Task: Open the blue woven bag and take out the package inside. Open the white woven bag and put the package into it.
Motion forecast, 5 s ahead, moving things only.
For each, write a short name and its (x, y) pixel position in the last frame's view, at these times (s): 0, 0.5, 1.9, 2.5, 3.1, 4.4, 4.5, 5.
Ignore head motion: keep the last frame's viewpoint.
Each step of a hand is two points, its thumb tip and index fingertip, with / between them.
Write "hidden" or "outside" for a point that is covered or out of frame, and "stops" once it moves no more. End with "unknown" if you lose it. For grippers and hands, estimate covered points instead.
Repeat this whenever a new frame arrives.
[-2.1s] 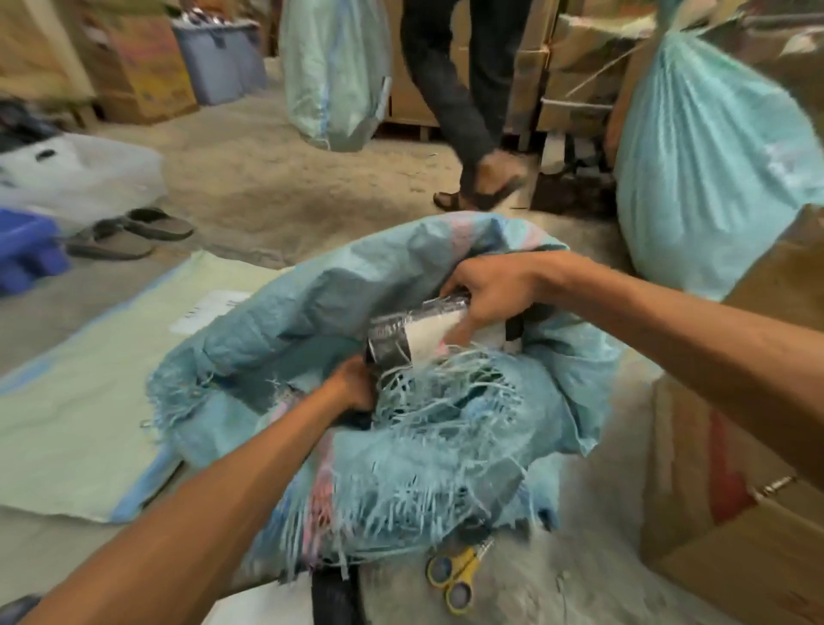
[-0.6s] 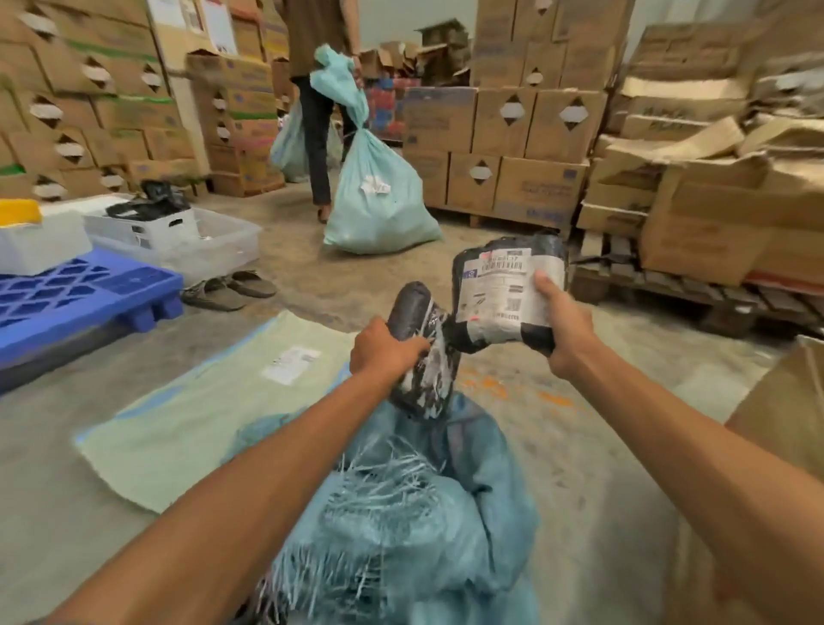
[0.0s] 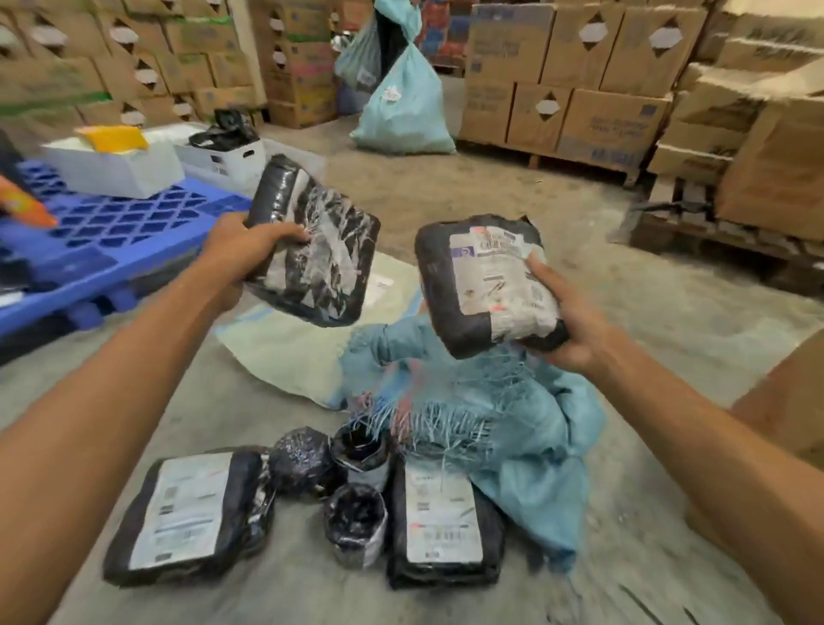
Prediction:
blue woven bag: (476, 412) (476, 412) (482, 391) (470, 340) stops
black package with streaky glossy tape: (313, 245) (182, 479) (188, 516) (187, 450) stops
black package with white and purple label: (489, 283) (430, 504) (444, 461) stops
white woven bag with blue and red stripes: (315, 335) (315, 335) (315, 335) (320, 315) (348, 311) (303, 179) (296, 195) (256, 278)
left hand: (311, 237)/(293, 228) (189, 458)/(190, 457) (172, 462)/(130, 458) (260, 354)/(244, 362) (326, 341)/(313, 339) (286, 59)/(259, 68) (269, 22)/(270, 64) (237, 68)/(247, 81)
right hand: (522, 261)/(495, 279) (435, 480)/(426, 497) (442, 433)/(463, 414) (291, 397)/(310, 361) (382, 359)/(384, 361) outside outside (218, 172)/(243, 165)

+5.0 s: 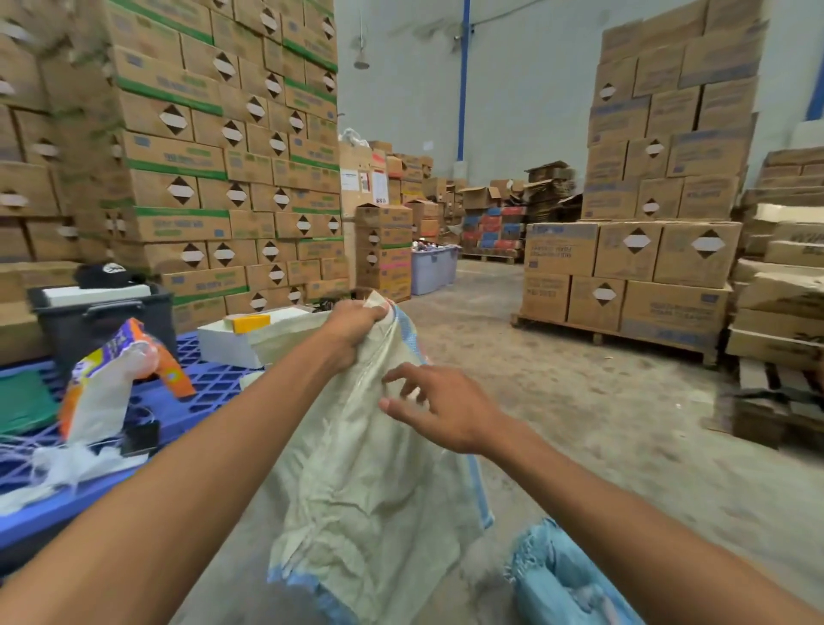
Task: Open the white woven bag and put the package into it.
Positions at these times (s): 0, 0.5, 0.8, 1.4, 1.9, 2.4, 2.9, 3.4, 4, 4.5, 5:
white woven bag with blue and red stripes: (367, 470) (356, 473) (382, 492) (384, 517) (421, 515) (456, 504) (458, 506) (402, 467) (439, 332) (445, 515) (477, 533)
left hand: (388, 311)/(390, 317) (358, 311)/(361, 319) (385, 349)/(384, 360) (383, 365)/(391, 375) (372, 490)/(390, 427) (437, 498)/(410, 503) (434, 529)/(434, 516) (329, 359)/(304, 374) (343, 234)/(348, 224) (346, 499)/(349, 520) (421, 428)/(396, 443)
right hand: (378, 396)/(387, 383) (436, 382)/(441, 396) (490, 393)/(481, 396) (426, 441)/(423, 446) (493, 391)/(476, 388) (524, 388)/(504, 381) (522, 389)/(497, 386) (543, 347)/(537, 355) (553, 226)/(541, 215) (555, 513)/(556, 520) (449, 508)/(453, 504)

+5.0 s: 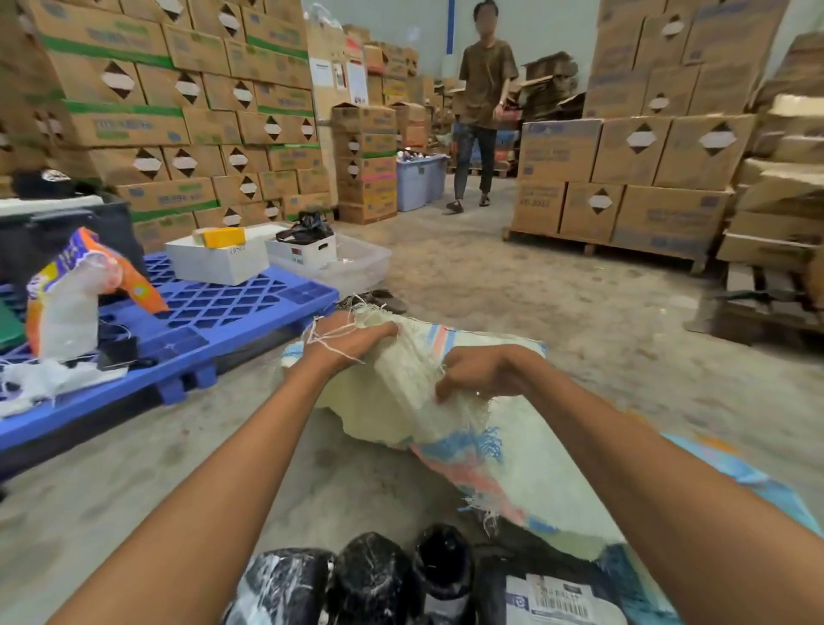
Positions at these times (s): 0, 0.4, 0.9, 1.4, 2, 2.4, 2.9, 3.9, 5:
white woven bag with blue and red stripes: (463, 419) (452, 413) (444, 414) (442, 412) (466, 415) (482, 449) (469, 466) (434, 470) (430, 459)
left hand: (405, 319)/(379, 338) (388, 347)/(367, 321) (403, 361)/(406, 363) (389, 332)/(388, 345) (366, 413)/(375, 400) (307, 364)/(294, 360) (400, 403)/(378, 323) (356, 303)/(353, 325) (437, 360)/(432, 314)
right hand: (436, 398)/(440, 394) (433, 362)/(459, 362) (433, 359)/(432, 356) (410, 382)/(428, 382) (484, 344)/(479, 339) (489, 330)/(482, 341) (487, 330)/(484, 334) (453, 362)/(451, 365) (478, 326)/(481, 333)

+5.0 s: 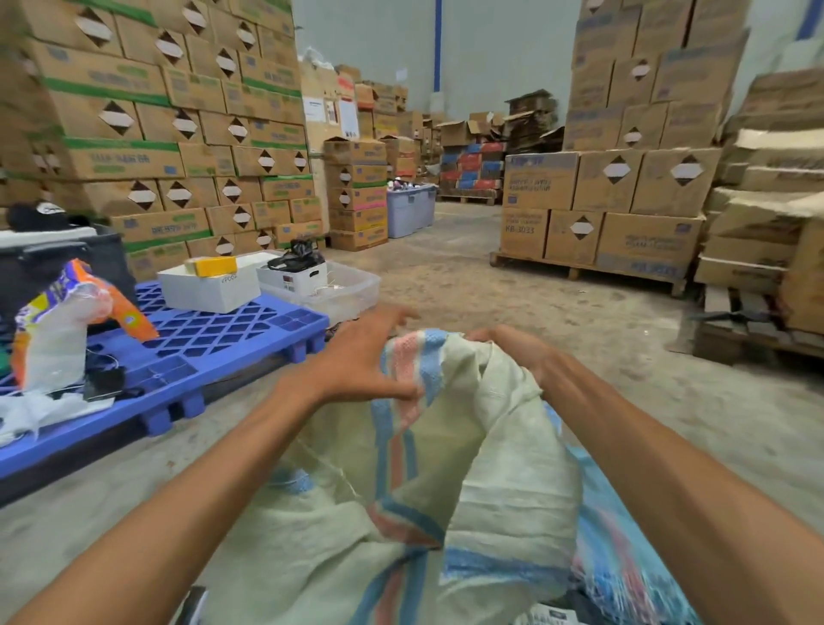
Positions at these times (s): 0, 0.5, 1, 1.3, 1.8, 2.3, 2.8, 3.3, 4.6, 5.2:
white woven bag with blue and red stripes: (412, 483) (383, 464) (384, 463) (394, 485) (404, 487) (370, 474) (367, 497) (363, 497) (349, 486) (367, 482)
left hand: (417, 385)/(413, 340) (351, 311)/(353, 332) (361, 335)/(351, 329) (332, 333)/(314, 362) (391, 346)/(384, 359) (375, 329)/(381, 335) (347, 342)/(314, 350) (362, 348)/(360, 336) (252, 378)/(282, 333) (374, 411)/(364, 310)
right hand: (456, 352)/(460, 358) (504, 328)/(501, 310) (437, 388)/(439, 342) (490, 366)/(475, 383) (449, 347)/(454, 357) (430, 382)/(473, 319) (480, 366)/(465, 374) (422, 408)/(446, 346) (468, 369)/(456, 361) (432, 338)/(425, 348)

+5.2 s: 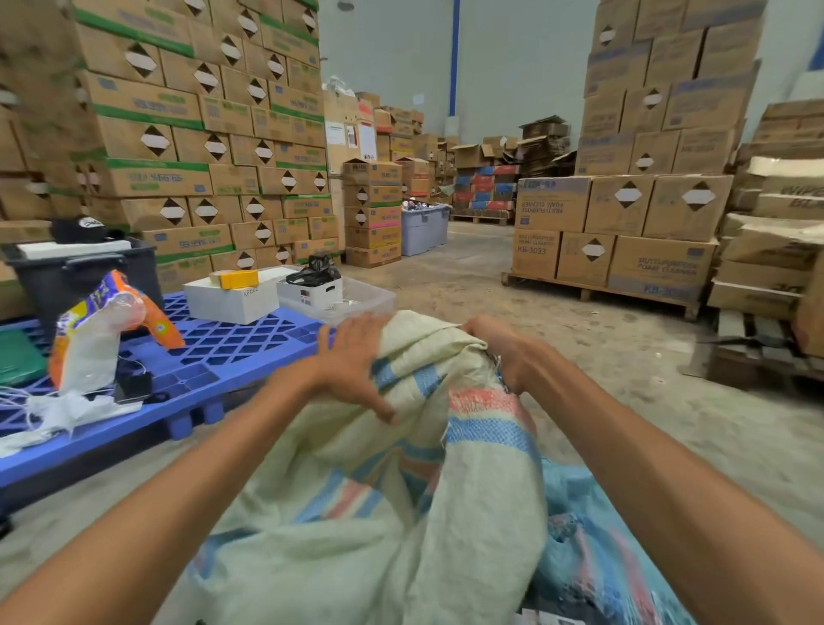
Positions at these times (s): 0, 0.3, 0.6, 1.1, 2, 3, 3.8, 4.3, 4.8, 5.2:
white woven bag with blue and red stripes: (386, 483) (396, 483) (417, 475) (412, 498) (426, 482) (416, 476) (387, 459) (373, 476) (378, 446) (399, 480)
left hand: (395, 416)/(387, 323) (364, 339)/(354, 343) (355, 318)/(332, 322) (406, 388)/(416, 329) (362, 306)/(406, 334) (335, 400)/(325, 322) (327, 336)/(319, 332) (303, 341)/(287, 344) (263, 342)/(274, 328) (262, 386)/(259, 378)
right hand: (449, 351)/(443, 359) (423, 406)/(429, 345) (472, 358)/(478, 350) (467, 322)/(455, 333) (441, 373)/(471, 330) (489, 350)/(485, 354) (501, 363)/(501, 343) (486, 404)/(483, 379) (468, 364)/(482, 345) (531, 420)/(527, 375)

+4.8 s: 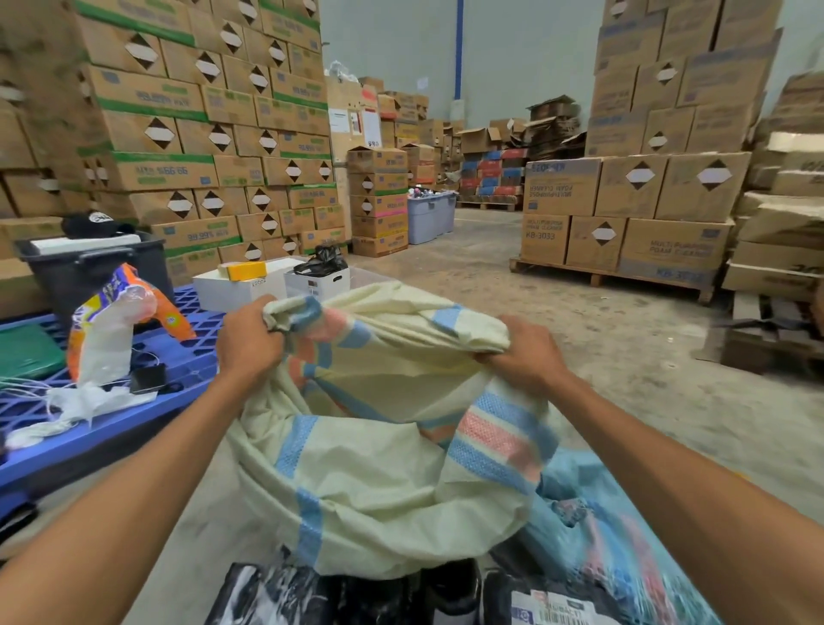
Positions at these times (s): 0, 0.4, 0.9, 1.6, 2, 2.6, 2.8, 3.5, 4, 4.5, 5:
white woven bag with blue and red stripes: (386, 432) (408, 465) (418, 496) (412, 528) (420, 510) (385, 465) (401, 474) (403, 488) (367, 465) (396, 432) (400, 458)
left hand: (270, 331)/(281, 317) (271, 375)/(268, 367) (319, 391)/(311, 392) (315, 404)/(296, 404) (424, 405)/(429, 354) (317, 331)/(319, 308) (305, 381)/(310, 332) (427, 396)/(418, 330) (324, 308)/(307, 307) (337, 259)/(337, 263) (289, 321)/(264, 334)
right hand: (475, 350)/(489, 331) (539, 405)/(535, 360) (510, 402)/(509, 414) (476, 410)/(481, 428) (445, 395)/(447, 375) (516, 374)/(511, 374) (526, 361)/(512, 363) (470, 383)/(470, 377) (506, 325)/(518, 304) (422, 361)/(504, 288) (484, 346)/(480, 357)

